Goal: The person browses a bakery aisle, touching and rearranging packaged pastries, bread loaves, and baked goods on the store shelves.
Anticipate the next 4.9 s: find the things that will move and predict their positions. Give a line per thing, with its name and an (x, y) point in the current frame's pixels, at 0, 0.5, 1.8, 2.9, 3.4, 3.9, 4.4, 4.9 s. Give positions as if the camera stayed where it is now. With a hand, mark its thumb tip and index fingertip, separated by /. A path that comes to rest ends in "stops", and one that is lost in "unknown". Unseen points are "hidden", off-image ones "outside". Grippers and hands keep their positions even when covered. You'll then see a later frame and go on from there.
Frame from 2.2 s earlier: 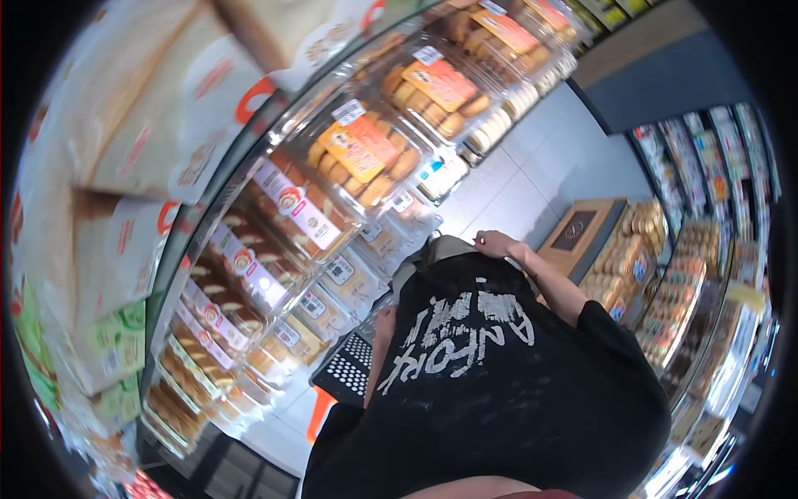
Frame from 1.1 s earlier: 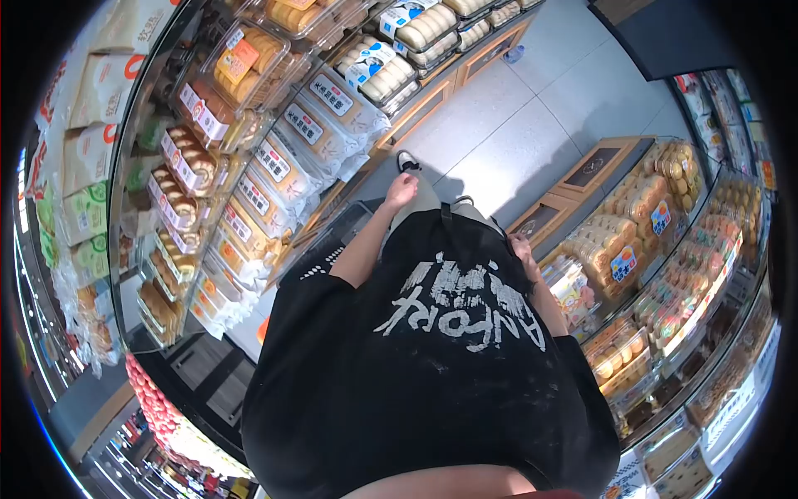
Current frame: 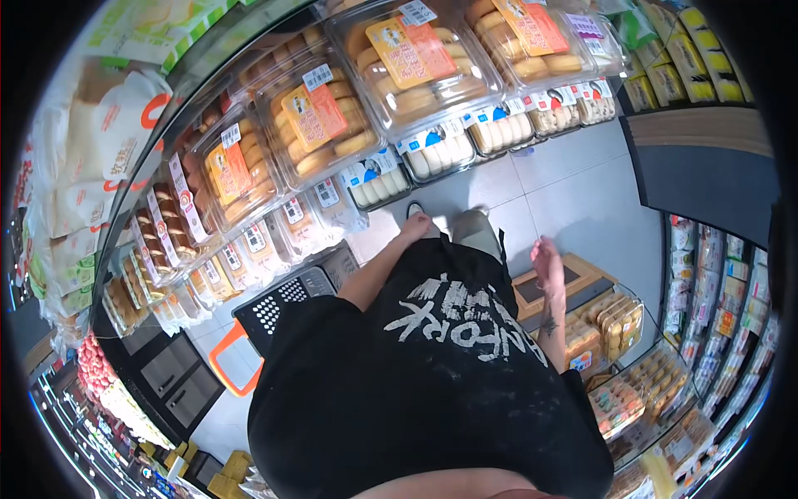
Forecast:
left hand: (428, 219)/(429, 220) (461, 154)/(462, 137) (394, 126)/(415, 134) (400, 122)/(406, 116) (437, 213)/(444, 214) (445, 296)/(443, 298) (437, 324)/(436, 320) (407, 354)/(409, 349)
right hand: (546, 242)/(540, 236) (595, 121)/(591, 94) (570, 105)/(563, 68) (565, 117)/(565, 72) (541, 183)/(533, 173) (546, 223)/(542, 223) (518, 241)/(516, 242) (448, 257)/(450, 255)

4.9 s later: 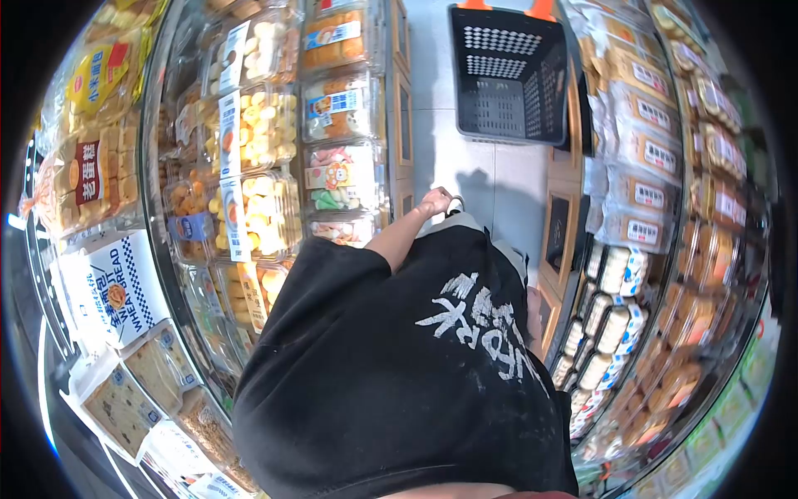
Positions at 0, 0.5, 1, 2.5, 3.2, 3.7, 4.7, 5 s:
left hand: (449, 198)/(447, 199) (437, 187)/(435, 191) (482, 131)/(476, 137) (605, 73)/(600, 76) (616, 70)/(609, 57) (606, 68)/(610, 57) (617, 45)/(615, 45) unknown
right hand: (529, 286)/(527, 285) (542, 228)/(539, 229) (567, 198)/(565, 197) (606, 175)/(602, 190) (634, 157)/(629, 163) (628, 151)/(626, 162) (677, 133)/(668, 137) unknown

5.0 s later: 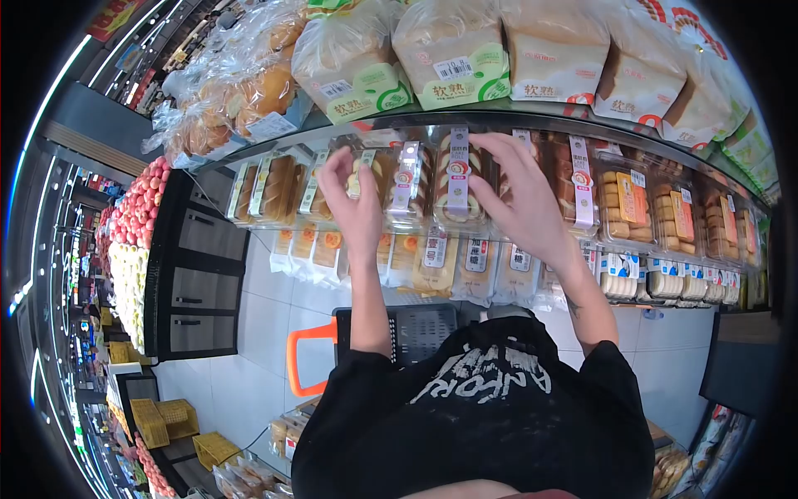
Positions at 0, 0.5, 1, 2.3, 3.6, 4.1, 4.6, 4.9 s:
black shopping basket with orange handle: (405, 334) (405, 334) (405, 334) (405, 334) (405, 334) (404, 352) (440, 356) (440, 356)
left hand: (365, 168)/(349, 152) (362, 114)/(320, 98) (355, 112)/(319, 96) (548, 124)/(549, 110) (474, 357)/(464, 355) (474, 352)/(469, 352) (499, 364)/(486, 366) (526, 373)/(527, 377)
right hand: (479, 183)/(480, 141) (420, 143)/(418, 103) (414, 149)/(409, 108) (569, 120)/(599, 94) (556, 361)/(559, 365) (585, 374)/(587, 372) (599, 372)/(601, 372) (599, 380)/(599, 380)

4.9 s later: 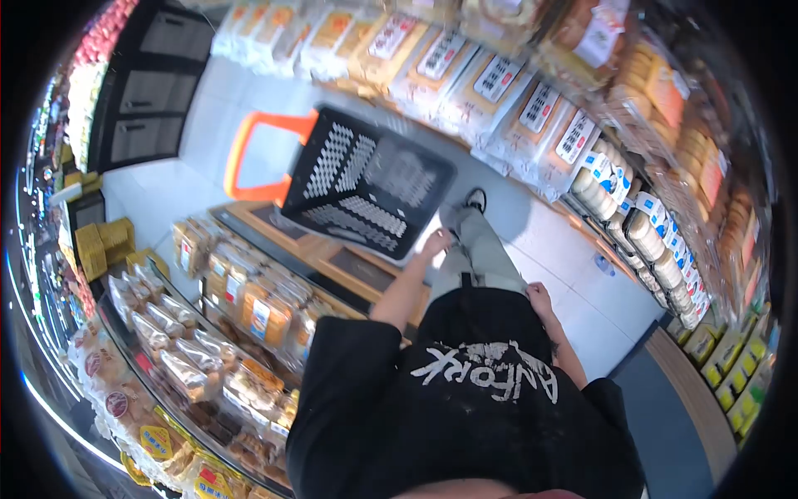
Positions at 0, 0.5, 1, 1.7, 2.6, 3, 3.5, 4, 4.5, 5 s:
left hand: (449, 231)/(449, 238) (445, 262)/(444, 262) (515, 218)/(512, 219) unknown
right hand: (528, 288)/(528, 287) (542, 287)/(542, 285) (586, 244)/(580, 240) unknown

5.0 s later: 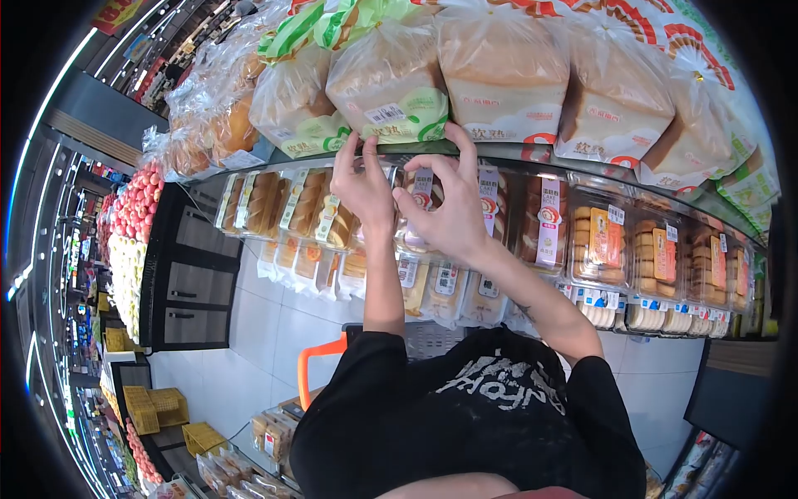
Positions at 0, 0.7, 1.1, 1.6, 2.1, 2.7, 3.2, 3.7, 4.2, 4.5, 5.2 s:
bread loaf in red-and-white bag: (504, 77) (503, 87) (497, 81) (491, 76) (472, 80) stops
bread loaf in red-and-white bag: (611, 102) (611, 102) (611, 102) (611, 102) (608, 101) (596, 91) (585, 87) (571, 92) stops
bread loaf in red-and-white bag: (688, 137) (688, 137) (688, 137) (688, 137) (688, 137) (688, 137) (688, 137) (685, 137) (677, 132) (668, 123) (659, 126)
left hand: (370, 142)/(360, 137) (470, 175)/(464, 157) (499, 170)/(499, 158) (513, 166)/(508, 152) (592, 189)/(594, 177) (597, 184)/(609, 176) (597, 179)/(610, 170) (661, 223)/(669, 212) (667, 222)/(676, 210) (669, 216)/(677, 202) (674, 225)/(678, 213)
right hand: (405, 195)/(418, 169) (509, 183)/(521, 164) (516, 174)/(529, 149) (520, 174)/(530, 159) (616, 192)/(630, 175) (613, 191)/(623, 176) (613, 187)/(625, 173) (698, 193)/(716, 175) (688, 191)/(712, 178) (683, 189)/(707, 177) (720, 213)/(732, 206)

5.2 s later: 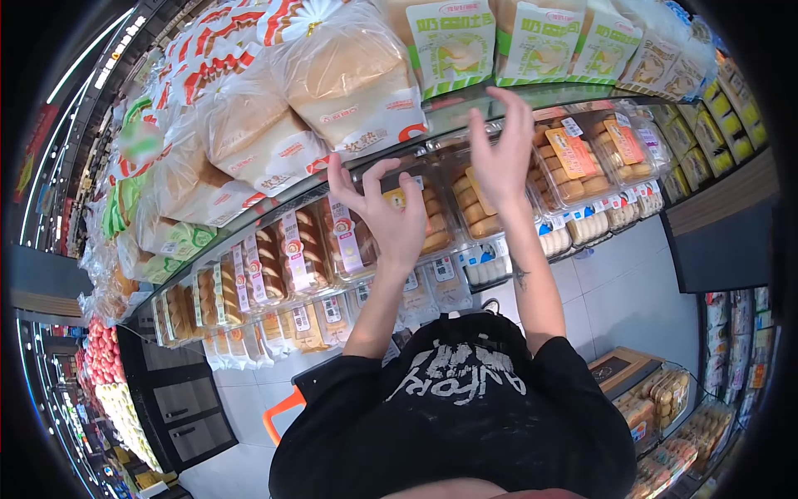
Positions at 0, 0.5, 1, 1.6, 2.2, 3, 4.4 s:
left hand: (401, 177)/(394, 164) (445, 191)/(444, 177) (446, 336)/(436, 341) (418, 348)/(417, 353) (455, 358)/(453, 365) (494, 356)/(486, 358) (548, 295)/(542, 303)
right hand: (476, 114)/(494, 91) (515, 93)/(547, 73) (494, 320)/(497, 324) (502, 379)/(504, 379) (535, 410)/(532, 410) (551, 401)/(548, 402) (621, 298)/(618, 301)

